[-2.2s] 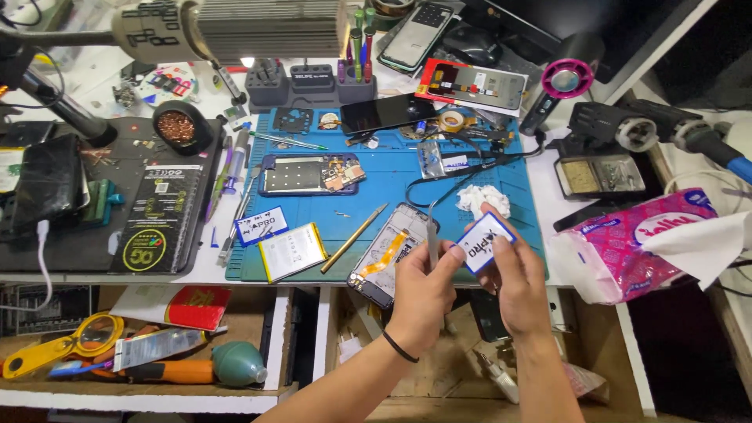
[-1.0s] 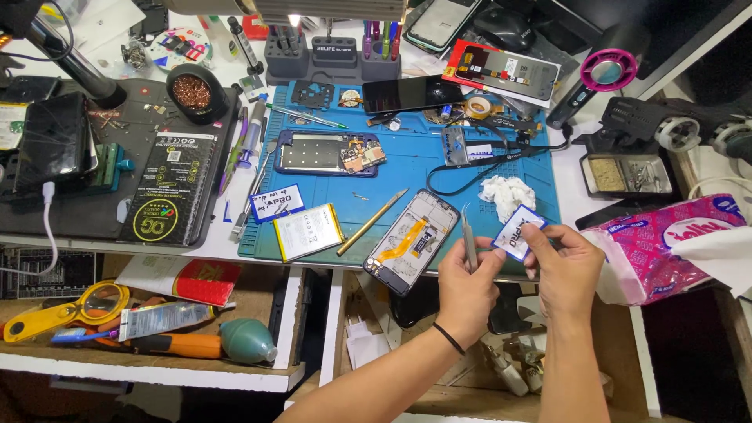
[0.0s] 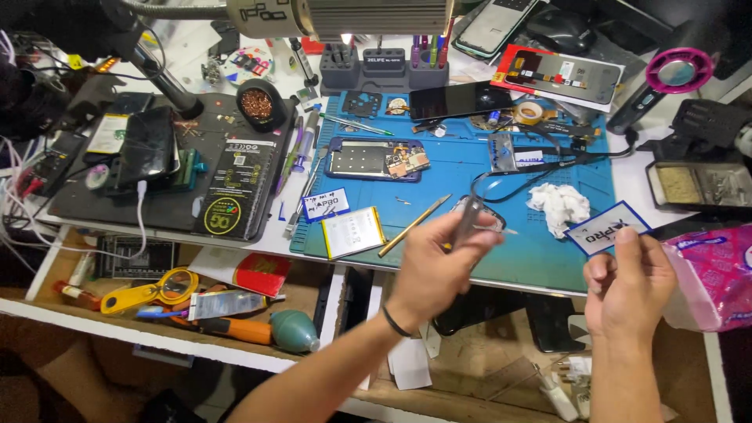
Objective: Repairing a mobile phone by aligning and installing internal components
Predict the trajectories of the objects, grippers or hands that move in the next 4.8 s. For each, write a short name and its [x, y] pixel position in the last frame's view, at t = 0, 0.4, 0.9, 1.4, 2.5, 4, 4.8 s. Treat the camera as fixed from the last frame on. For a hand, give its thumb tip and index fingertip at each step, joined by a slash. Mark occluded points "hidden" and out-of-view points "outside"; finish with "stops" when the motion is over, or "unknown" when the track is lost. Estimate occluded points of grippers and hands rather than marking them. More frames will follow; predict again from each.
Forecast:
blue-bordered white APRO packet: [607, 230] [580, 235] [661, 240] [595, 239] [526, 255] [539, 261] [545, 261]
metal tweezers: [470, 221] [449, 190] [542, 262] [432, 131] [418, 185] [417, 192] [417, 192]
left hand: [493, 235]/[497, 227] [448, 201]/[445, 193] [520, 246]/[513, 249] [407, 156]/[421, 158] [391, 191]/[398, 192] [512, 275]/[510, 273] [508, 255]/[508, 255]
right hand: [625, 229]/[624, 250] [597, 234]/[594, 256] [684, 244]/[668, 269] [615, 237]/[612, 269] [541, 246]/[537, 256] [552, 255]/[544, 273] [540, 253]/[543, 274]

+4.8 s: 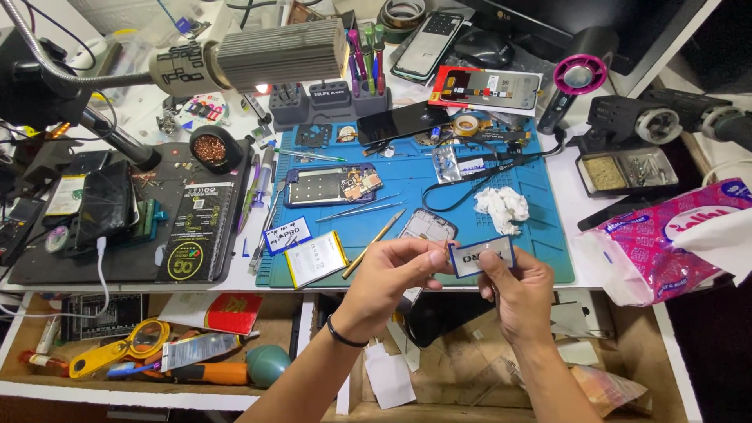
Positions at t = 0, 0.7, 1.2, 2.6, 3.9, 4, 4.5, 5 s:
blue-bordered white APRO packet: [482, 256] [479, 260] [468, 264] [465, 278] [462, 284] stops
left hand: [444, 256]/[447, 256] [439, 277]/[436, 278] [433, 264]/[430, 271] [434, 268]/[440, 265] [433, 275]/[433, 279] [435, 275]/[432, 279] [428, 272]/[433, 274] [432, 274]/[433, 273]
right hand: [480, 250]/[486, 268] [480, 253]/[485, 273] [462, 263]/[472, 279] [468, 264]/[454, 277] [455, 269]/[444, 289] [455, 269]/[442, 287] stops

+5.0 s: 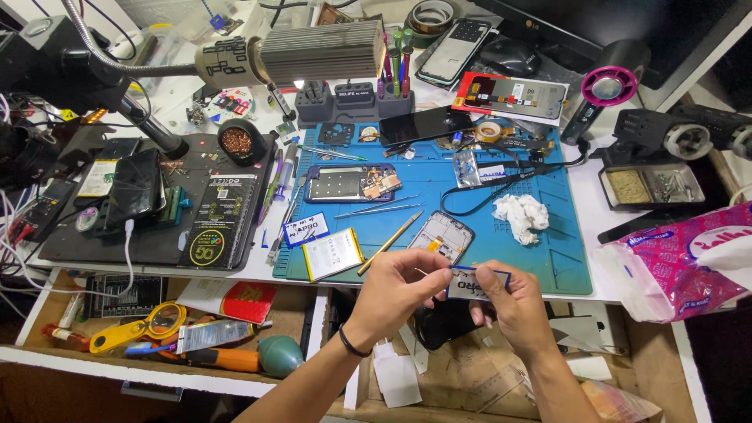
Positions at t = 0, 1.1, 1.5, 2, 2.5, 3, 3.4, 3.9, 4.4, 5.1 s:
blue-bordered white APRO packet: [478, 283] [472, 283] [472, 286] [471, 285] [493, 262] [494, 254] [495, 260] [470, 255] stops
left hand: [451, 274]/[452, 273] [448, 273]/[451, 259] [450, 277]/[451, 274] [447, 281]/[451, 269] [475, 262]/[473, 220] [487, 247]/[489, 240] [495, 261]/[496, 244] [478, 265]/[476, 251] [489, 267]/[477, 269] [486, 270]/[476, 252]
right hand: [476, 269]/[459, 285] [471, 275]/[460, 288] [468, 275]/[464, 299] [489, 259]/[468, 302] [479, 264]/[483, 273] [487, 265]/[489, 258] [500, 259]/[488, 274] [487, 260]/[474, 272] [484, 263]/[468, 273] [488, 267]/[474, 268]

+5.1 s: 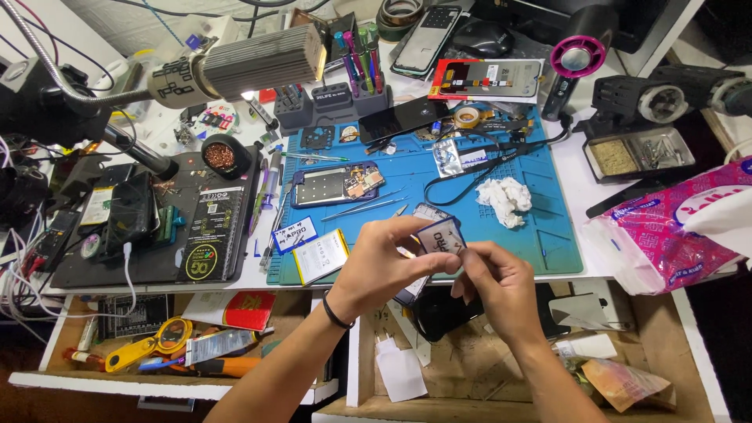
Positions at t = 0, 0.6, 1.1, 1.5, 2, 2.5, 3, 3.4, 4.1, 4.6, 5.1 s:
blue-bordered white APRO packet: [441, 241] [441, 277] [435, 306] [428, 302] [424, 290] [427, 282] [420, 276] [423, 285] [342, 251] [294, 250] [415, 289]
left hand: [455, 259]/[446, 242] [423, 268]/[424, 267] [415, 301]/[414, 302] [416, 299]/[415, 299] [414, 296]/[412, 285] [410, 278]/[412, 276] [402, 270]/[402, 265] [405, 270]/[406, 263] [323, 247]/[328, 241] [272, 242]/[278, 244] [402, 281]/[403, 274]
right hand: [463, 256]/[451, 258] [448, 270]/[446, 268] [432, 291]/[432, 294] [423, 293]/[430, 292] [438, 283]/[436, 283] [436, 266]/[437, 278] [429, 269]/[424, 269] [431, 274]/[427, 281] [438, 267]/[428, 256] [432, 270]/[421, 263] [424, 276]/[418, 280]

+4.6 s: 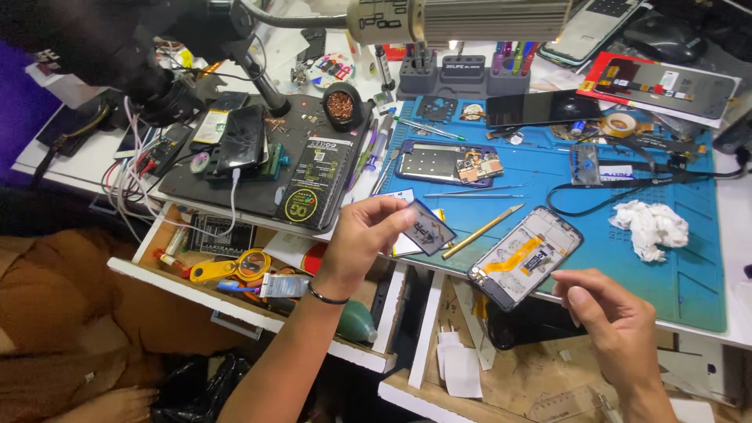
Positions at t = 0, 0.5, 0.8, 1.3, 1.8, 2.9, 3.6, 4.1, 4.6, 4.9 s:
blue-bordered white APRO packet: [427, 228] [540, 304] [545, 295] [525, 241] outside [502, 166] [391, 190] stops
left hand: [412, 214]/[414, 217] [546, 295]/[544, 287] [548, 281]/[543, 279] [514, 227]/[514, 231] [744, 301]/outside [496, 157]/[496, 156] [492, 216]/[500, 208] [584, 259]/[584, 265] [591, 260]/[602, 261] [604, 257]/[608, 261]
right hand: [572, 291]/[555, 278] [563, 295]/[554, 297] [574, 292]/[555, 287] [630, 286]/[547, 271] [521, 349]/[518, 348] [523, 338]/[518, 352] [723, 304]/[724, 282] [737, 307]/[738, 287] [730, 307]/[726, 288] [718, 303]/[710, 287]

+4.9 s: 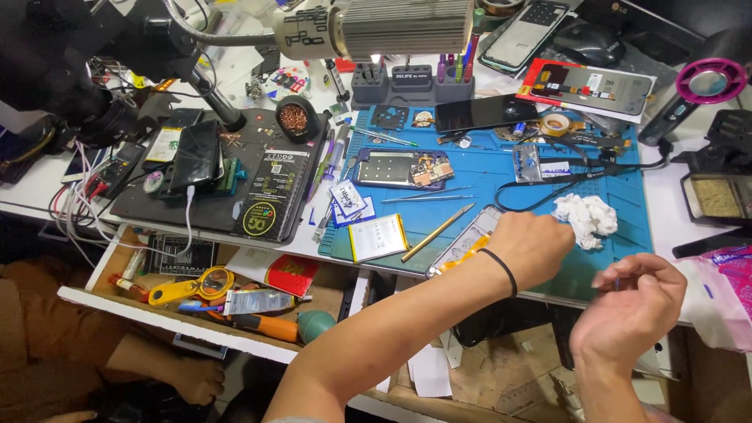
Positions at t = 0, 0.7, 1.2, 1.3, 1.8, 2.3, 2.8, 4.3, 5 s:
tiny orange flex cable: hidden [427, 276] [464, 297] [468, 297] [475, 298] [485, 291] [484, 300] [483, 293] [495, 302]
left hand: [546, 248]/[551, 252] [427, 282]/[426, 287] [457, 296]/[454, 305] [464, 297]/[459, 307] [471, 301]/[466, 314] [413, 277]/[417, 259] [459, 295]/[462, 281] [475, 302]/[474, 308] [466, 305]/[469, 298]
right hand: [639, 283]/[631, 269] [461, 318]/[450, 317] [480, 307]/[470, 311] [483, 305]/[469, 314] [477, 306]/[478, 324] [492, 303]/[488, 321] [492, 310]/[486, 327] [497, 297]/[485, 293] [502, 295]/[490, 306]

